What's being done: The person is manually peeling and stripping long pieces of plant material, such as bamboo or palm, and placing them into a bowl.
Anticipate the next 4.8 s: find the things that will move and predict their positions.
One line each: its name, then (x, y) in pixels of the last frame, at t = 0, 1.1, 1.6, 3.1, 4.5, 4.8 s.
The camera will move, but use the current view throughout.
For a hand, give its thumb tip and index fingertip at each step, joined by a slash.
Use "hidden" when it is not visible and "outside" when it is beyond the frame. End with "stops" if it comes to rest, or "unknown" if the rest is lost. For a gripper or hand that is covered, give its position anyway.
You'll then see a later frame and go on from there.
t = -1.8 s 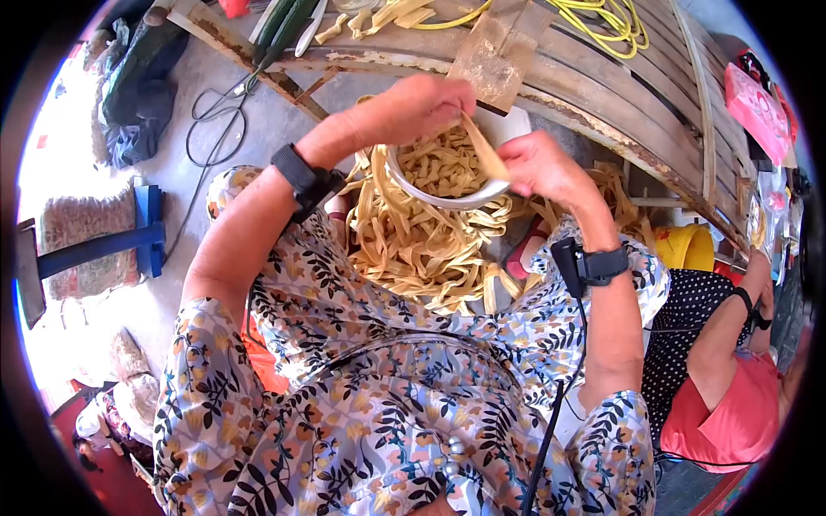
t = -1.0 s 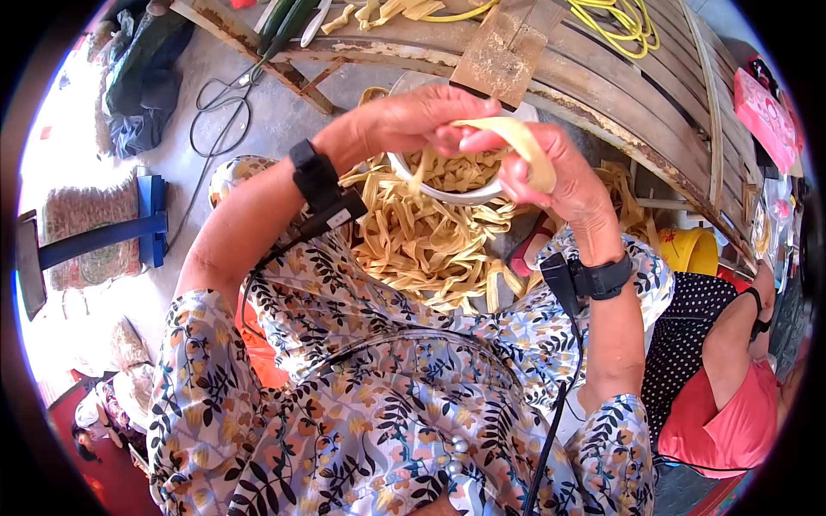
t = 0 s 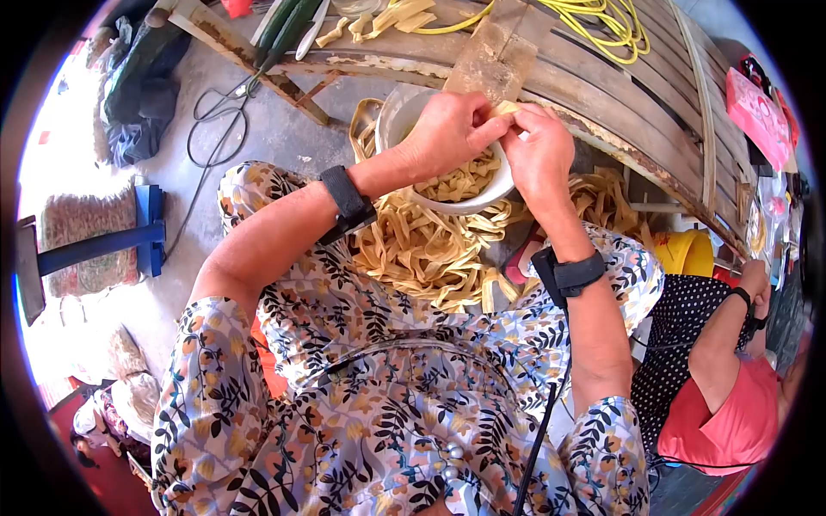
long pale yellow strip: (502, 111) (504, 110) (490, 25) (502, 121) (509, 121) (499, 129)
left hand: (507, 120)/(485, 121) (486, 106)/(477, 126) (466, 19)/(464, 34) (486, 123)/(508, 109) (501, 108)/(510, 118) (500, 119)/(491, 116)
right hand: (502, 128)/(508, 122) (533, 102)/(527, 100) (555, 41)/(548, 47) (526, 91)/(514, 99) (513, 114)/(516, 97) (489, 129)/(490, 132)

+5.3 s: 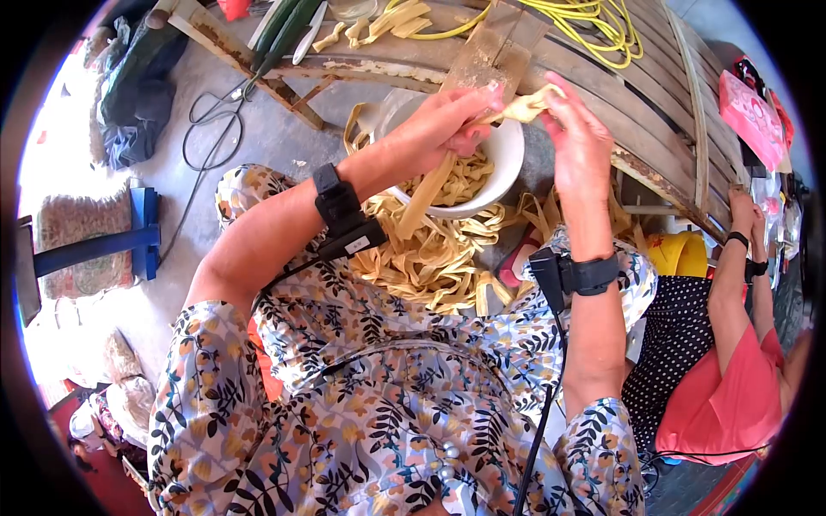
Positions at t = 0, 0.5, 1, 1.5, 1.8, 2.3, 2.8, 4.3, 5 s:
long pale yellow strip: (503, 114) (502, 116) (498, 110) (495, 114) (497, 99) (489, 80) (486, 102) (460, 80) (458, 92)
left hand: (493, 107)/(502, 111) (508, 124)/(511, 140) (489, 115)/(493, 138) (482, 118)/(478, 143) (471, 102)/(468, 121) (467, 83)/(470, 94) (469, 120)/(484, 126) (439, 100)/(431, 84) (456, 99)/(452, 88)
right hand: (556, 97)/(550, 87) (524, 103)/(520, 112) (536, 95)/(530, 98) (515, 113)/(509, 105) (533, 94)/(530, 95) (531, 77)/(527, 77) (543, 78)/(540, 76) (469, 82)/(467, 107) (471, 90)/(459, 82)

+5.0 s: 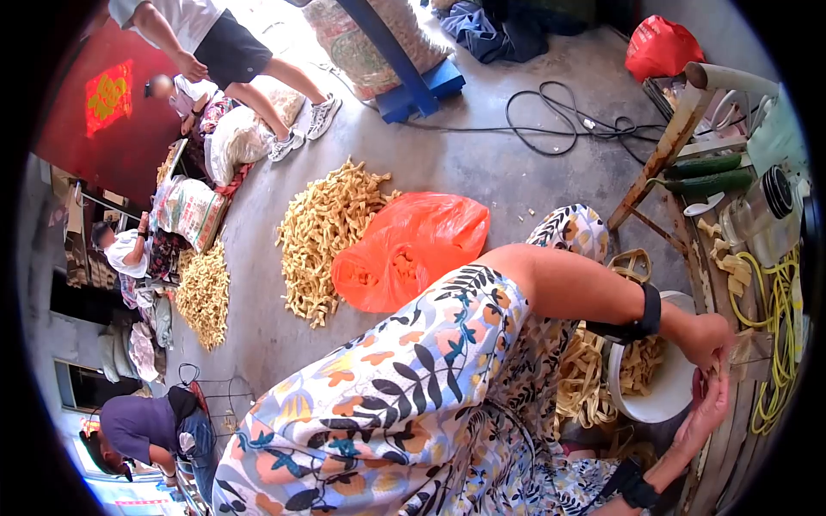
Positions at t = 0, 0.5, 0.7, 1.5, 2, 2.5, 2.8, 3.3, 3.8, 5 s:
long pale yellow strip: (714, 365) (713, 375) (713, 379) (717, 348) (713, 355) (710, 359) (704, 358) (717, 362) (742, 366) (747, 349)
left hand: (709, 367)/(714, 359) (687, 372)/(689, 366) (721, 358)/(716, 365) (716, 366)/(710, 369) (714, 367)/(706, 375) (713, 357)/(707, 363) (715, 346)/(712, 355) (728, 337)/(722, 350) (744, 357)/(745, 358) (757, 339)/(749, 354)
right hand: (718, 375)/(719, 360) (707, 374)/(704, 362) (707, 382)/(714, 365) (699, 387)/(698, 372) (701, 388)/(691, 380) (700, 393)/(686, 387) (685, 400)/(684, 388) (700, 404)/(707, 386) (742, 400)/(743, 392) (742, 404)/(737, 395)

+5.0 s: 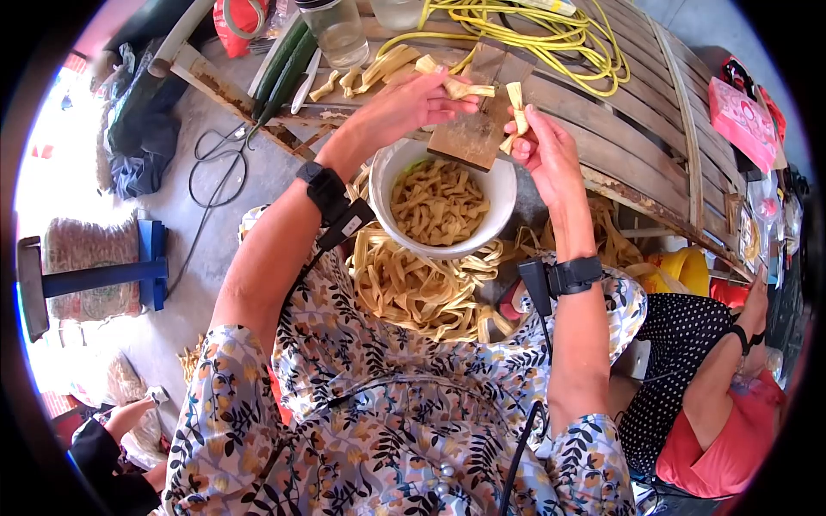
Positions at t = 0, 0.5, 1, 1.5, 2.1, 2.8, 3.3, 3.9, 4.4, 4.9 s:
long pale yellow strip: (456, 88) (477, 101) (492, 103) (501, 91) (514, 100) (507, 180) hidden hidden hidden hidden
short knotted yellow piece: (518, 117) (499, 123) (507, 119) (517, 110) (532, 109) (479, 200) hidden hidden hidden hidden
long pale yellow strip: hidden hidden hidden hidden hidden hidden hidden hidden (475, 249) (399, 162)
left hand: (446, 71)/(470, 85) (460, 90)/(472, 87) (466, 93)/(470, 89) (484, 82)/(485, 81) (476, 89)/(477, 86) (390, 60)/(398, 61) (384, 83)/(382, 97) (422, 123)/(425, 140) (360, 67)/(369, 85) (370, 140)/(375, 105)
right hand: (528, 112)/(515, 114) (499, 122)/(496, 112) (507, 107)/(511, 103) (517, 95)/(522, 92) (507, 101)/(512, 100) (493, 191)/(490, 187) (460, 292)/(462, 285) (406, 278)/(401, 275) (490, 182)/(472, 155) (481, 207)/(474, 216)

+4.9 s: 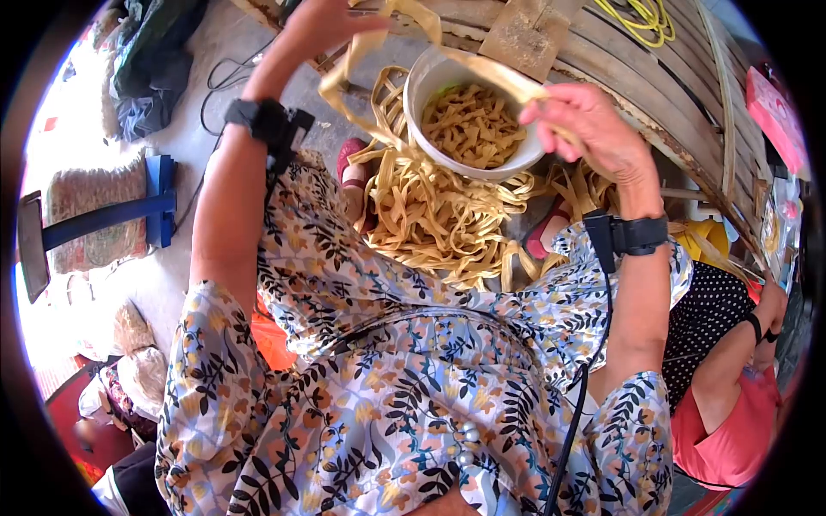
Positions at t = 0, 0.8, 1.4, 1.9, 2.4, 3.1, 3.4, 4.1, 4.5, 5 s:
long pale yellow strip: (445, 52) (488, 96) (512, 87) (502, 84) (526, 79) (522, 77) (531, 65) (521, 81) (520, 79) (512, 80)
left hand: (412, 28)/outside (489, 106)/(493, 92) (487, 81)/(486, 70) (491, 72)/(518, 93) (517, 72)/(523, 80) (523, 76)/(509, 73) (521, 53)/(526, 71) (519, 80)/(522, 104) (502, 73)/(502, 99) (497, 71)/(492, 97)
right hand: (539, 110)/(528, 121) (517, 111)/(506, 111) (552, 87)/(547, 98) (507, 82)/(488, 69) (518, 83)/(528, 60) (522, 84)/(522, 76) (570, 60)/(566, 53) (527, 73)/(521, 72) (548, 69)/(537, 71) (571, 66)/(568, 89)

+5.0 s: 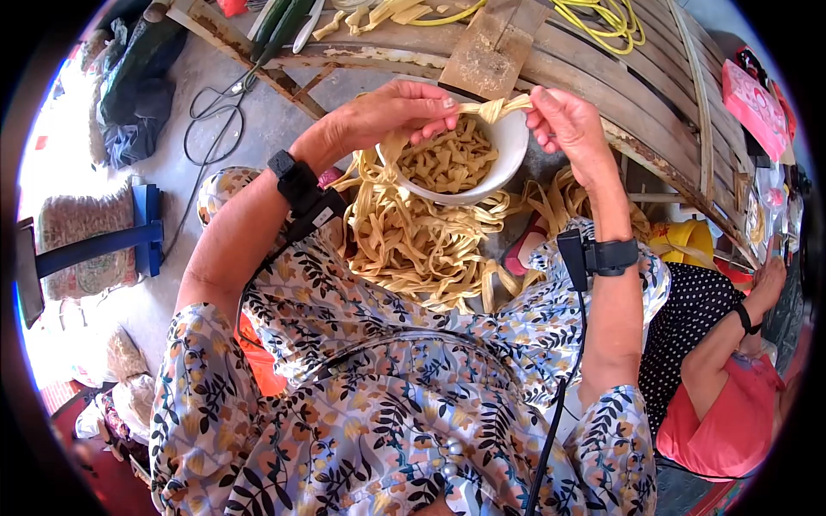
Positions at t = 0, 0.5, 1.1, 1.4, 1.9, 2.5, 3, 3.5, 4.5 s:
long pale yellow strip: (472, 110) (471, 108) (466, 114) (466, 108) (427, 124) (436, 130) (446, 143) (445, 124) (475, 86)
left hand: (456, 104)/(453, 129) (457, 107)/(450, 131) (453, 110)/(448, 136) (452, 105)/(450, 129) (493, 97)/(496, 106) (516, 80)/(518, 88) (529, 81)/(536, 81) (509, 85)/(507, 95) (475, 90)/(471, 102)
right hand: (530, 90)/(528, 113) (522, 95)/(516, 108) (495, 119)/(487, 110) (505, 101)/(491, 101) (509, 69)/(483, 71) (527, 62)/(523, 63) (555, 49)/(547, 51) (512, 73)/(515, 64) (521, 85)/(507, 76)

